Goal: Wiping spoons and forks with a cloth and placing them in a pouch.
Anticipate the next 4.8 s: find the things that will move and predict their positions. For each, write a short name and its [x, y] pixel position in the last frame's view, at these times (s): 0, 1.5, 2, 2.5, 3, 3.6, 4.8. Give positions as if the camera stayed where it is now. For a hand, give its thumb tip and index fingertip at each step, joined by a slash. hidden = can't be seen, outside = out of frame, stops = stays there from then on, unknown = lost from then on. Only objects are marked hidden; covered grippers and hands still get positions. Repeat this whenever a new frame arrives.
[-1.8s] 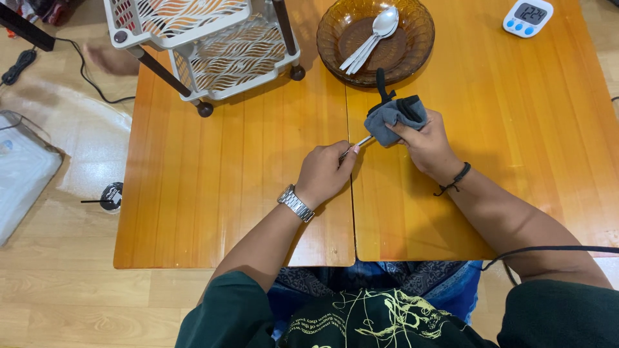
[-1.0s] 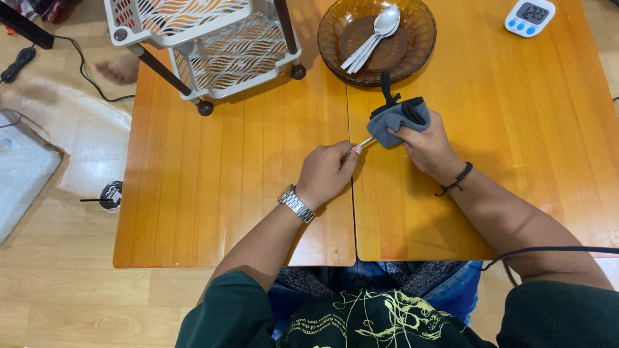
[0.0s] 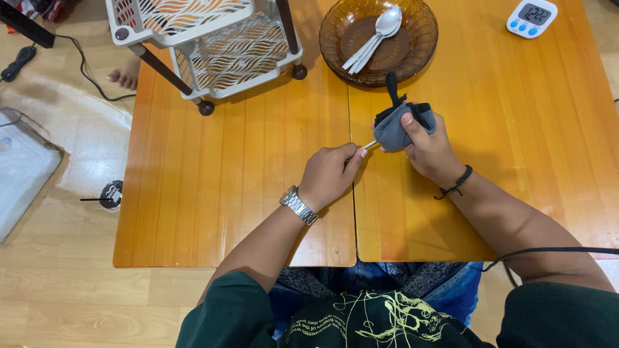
gray cloth with black trim: [400, 126] [401, 125] [404, 124] [407, 127] [407, 125] [400, 130] [413, 107]
metal spoon: [375, 142] [376, 142] [376, 141] [378, 139] [378, 144] [380, 147] [404, 119]
left hand: [365, 151]/[355, 165] [365, 152]/[353, 168] [365, 151]/[354, 166] [365, 150]/[353, 166] [368, 154]/[357, 170] [374, 157]/[367, 175] [366, 156]/[367, 145]
right hand: [407, 113]/[391, 116] [400, 115]/[395, 118] [396, 121]/[408, 105] [396, 126]/[407, 106] [395, 128]/[407, 110] [390, 127]/[385, 124] [420, 91]/[408, 93]

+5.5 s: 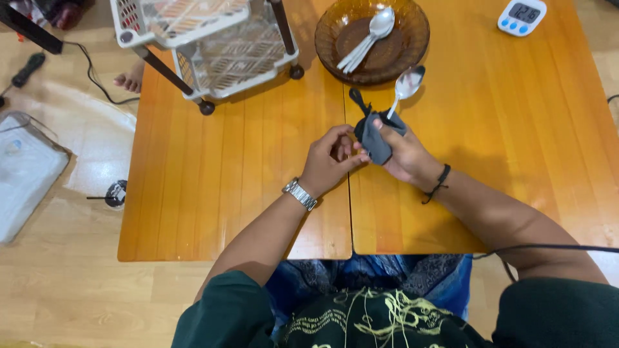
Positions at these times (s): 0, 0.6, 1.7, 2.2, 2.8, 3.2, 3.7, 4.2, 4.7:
gray cloth with black trim: [378, 135] [376, 141] [375, 171] [377, 171] [371, 170] [375, 132] [395, 122] [397, 122] [403, 119]
metal spoon: [393, 108] [393, 108] [363, 145] [360, 143] [304, 115] [324, 108] [373, 144] [374, 142] [374, 137]
left hand: [367, 160]/[356, 132] [364, 156]/[359, 131] [367, 155]/[369, 149] [367, 155]/[370, 146] [315, 125]/[322, 126] [324, 125]/[330, 126] [368, 152]/[369, 154] [368, 151]/[372, 152] [363, 147]/[367, 151]
right hand: [380, 121]/[366, 124] [378, 128]/[361, 133] [362, 171]/[364, 166] [362, 168]/[369, 169] [355, 169]/[361, 172] [384, 154]/[363, 113] [391, 121]/[382, 115] [386, 121]/[391, 115] [402, 123]/[412, 102]

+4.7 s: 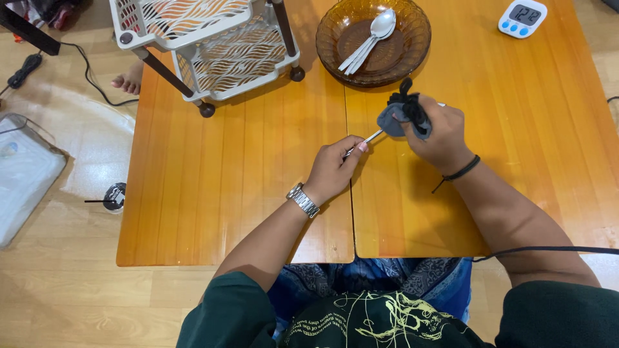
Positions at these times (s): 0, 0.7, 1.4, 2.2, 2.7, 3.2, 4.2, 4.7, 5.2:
gray cloth with black trim: [404, 116] [411, 112] [399, 121] [399, 122] [400, 122] [401, 122] [404, 116] [416, 107] [423, 101]
metal spoon: [375, 135] [375, 132] [373, 140] [374, 140] [374, 140] [374, 140] [377, 136] [383, 131] [384, 120]
left hand: [364, 146]/[368, 149] [363, 144]/[367, 147] [366, 149]/[370, 153] [367, 150]/[370, 152] [369, 153]/[369, 153] [370, 153]/[369, 155] [371, 154]/[370, 149] [366, 149]/[372, 146] [349, 143]/[348, 148]
right hand: [403, 120]/[414, 99] [415, 115]/[418, 93] [386, 122]/[389, 114] [388, 122]/[390, 114] [388, 123]/[389, 113] [388, 123]/[390, 113] [392, 118]/[402, 104] [413, 109]/[426, 88] [425, 102]/[430, 83]

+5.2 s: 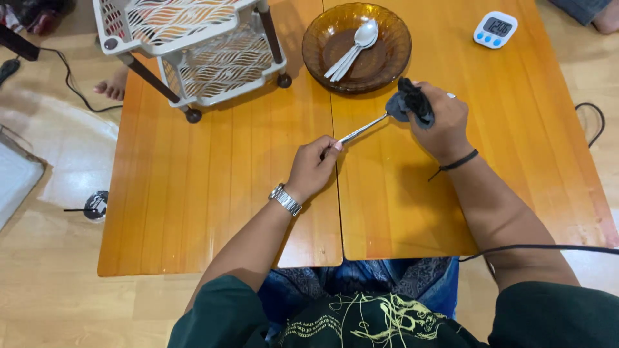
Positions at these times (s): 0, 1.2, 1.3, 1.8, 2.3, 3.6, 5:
gray cloth with black trim: [410, 104] [383, 129] [383, 131] [374, 143] [370, 158] [363, 166] [364, 168]
metal spoon: [373, 123] [397, 112] [397, 113] [402, 108] [377, 125] [271, 99] [244, 76]
left hand: [340, 145]/[339, 150] [361, 160]/[361, 151] [363, 160]/[361, 145] [359, 158]/[348, 134] [352, 153]/[357, 130] [283, 112]/[289, 111] [241, 80]/[234, 81]
right hand: [411, 105]/[416, 87] [385, 124]/[375, 116] [386, 125]/[375, 124] [371, 141]/[360, 133] [361, 163]/[356, 153] [353, 174]/[352, 167] [353, 176]/[355, 170]

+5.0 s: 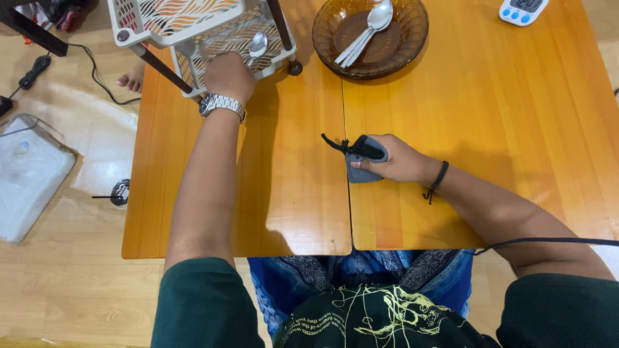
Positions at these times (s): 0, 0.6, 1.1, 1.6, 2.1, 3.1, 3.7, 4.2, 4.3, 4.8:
gray cloth with black trim: [366, 158] [367, 157] [367, 159] [366, 160] [367, 159] [368, 160] [367, 161] [391, 110] [395, 105] [402, 110]
metal spoon: [367, 34] [367, 34] [367, 34] [367, 34] [365, 33] [368, 34] [363, 32] [361, 64] [367, 99] [379, 135]
left hand: [244, 71]/[237, 71] [346, 47]/[338, 48] [353, 48]/[347, 47] [361, 51]/[352, 46] [353, 38]/[346, 38] [349, 47]/[348, 45] [342, 36]/[345, 30] [343, 95]/[346, 98] [347, 119]/[350, 123] [368, 147]/[372, 152]
right hand: [354, 165]/[357, 160] [356, 166]/[359, 160] [356, 168]/[358, 162] [356, 168]/[357, 162] [357, 170]/[356, 162] [357, 170]/[357, 162] [356, 172]/[357, 163] [389, 138]/[377, 100] [392, 135]/[380, 95] [393, 111]/[393, 104]

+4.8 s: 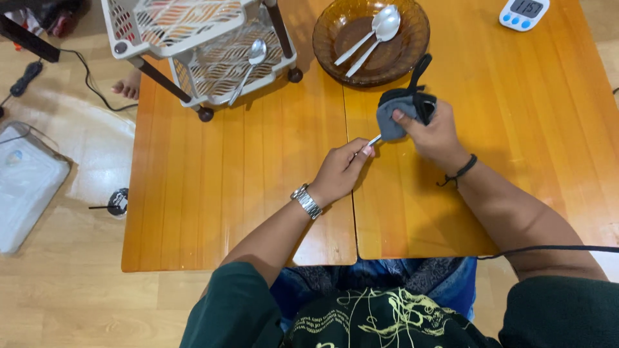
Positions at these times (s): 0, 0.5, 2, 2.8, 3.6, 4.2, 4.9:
gray cloth with black trim: [403, 112] [417, 104] [398, 110] [400, 108] [404, 110] [412, 111] [394, 126]
metal spoon: [380, 136] [389, 127] [377, 123] [377, 122] [381, 126] [384, 121] [378, 131]
left hand: [370, 149]/[373, 154] [369, 146]/[373, 153] [257, 159]/[256, 124] [301, 158]/[300, 134] [369, 147]/[370, 133] [364, 136]/[364, 141] [365, 144]/[364, 148]
right hand: [394, 113]/[394, 106] [408, 107]/[422, 99] [395, 105]/[389, 105] [395, 104]/[389, 101] [397, 110]/[392, 105] [418, 115]/[416, 94] [382, 131]/[382, 119]

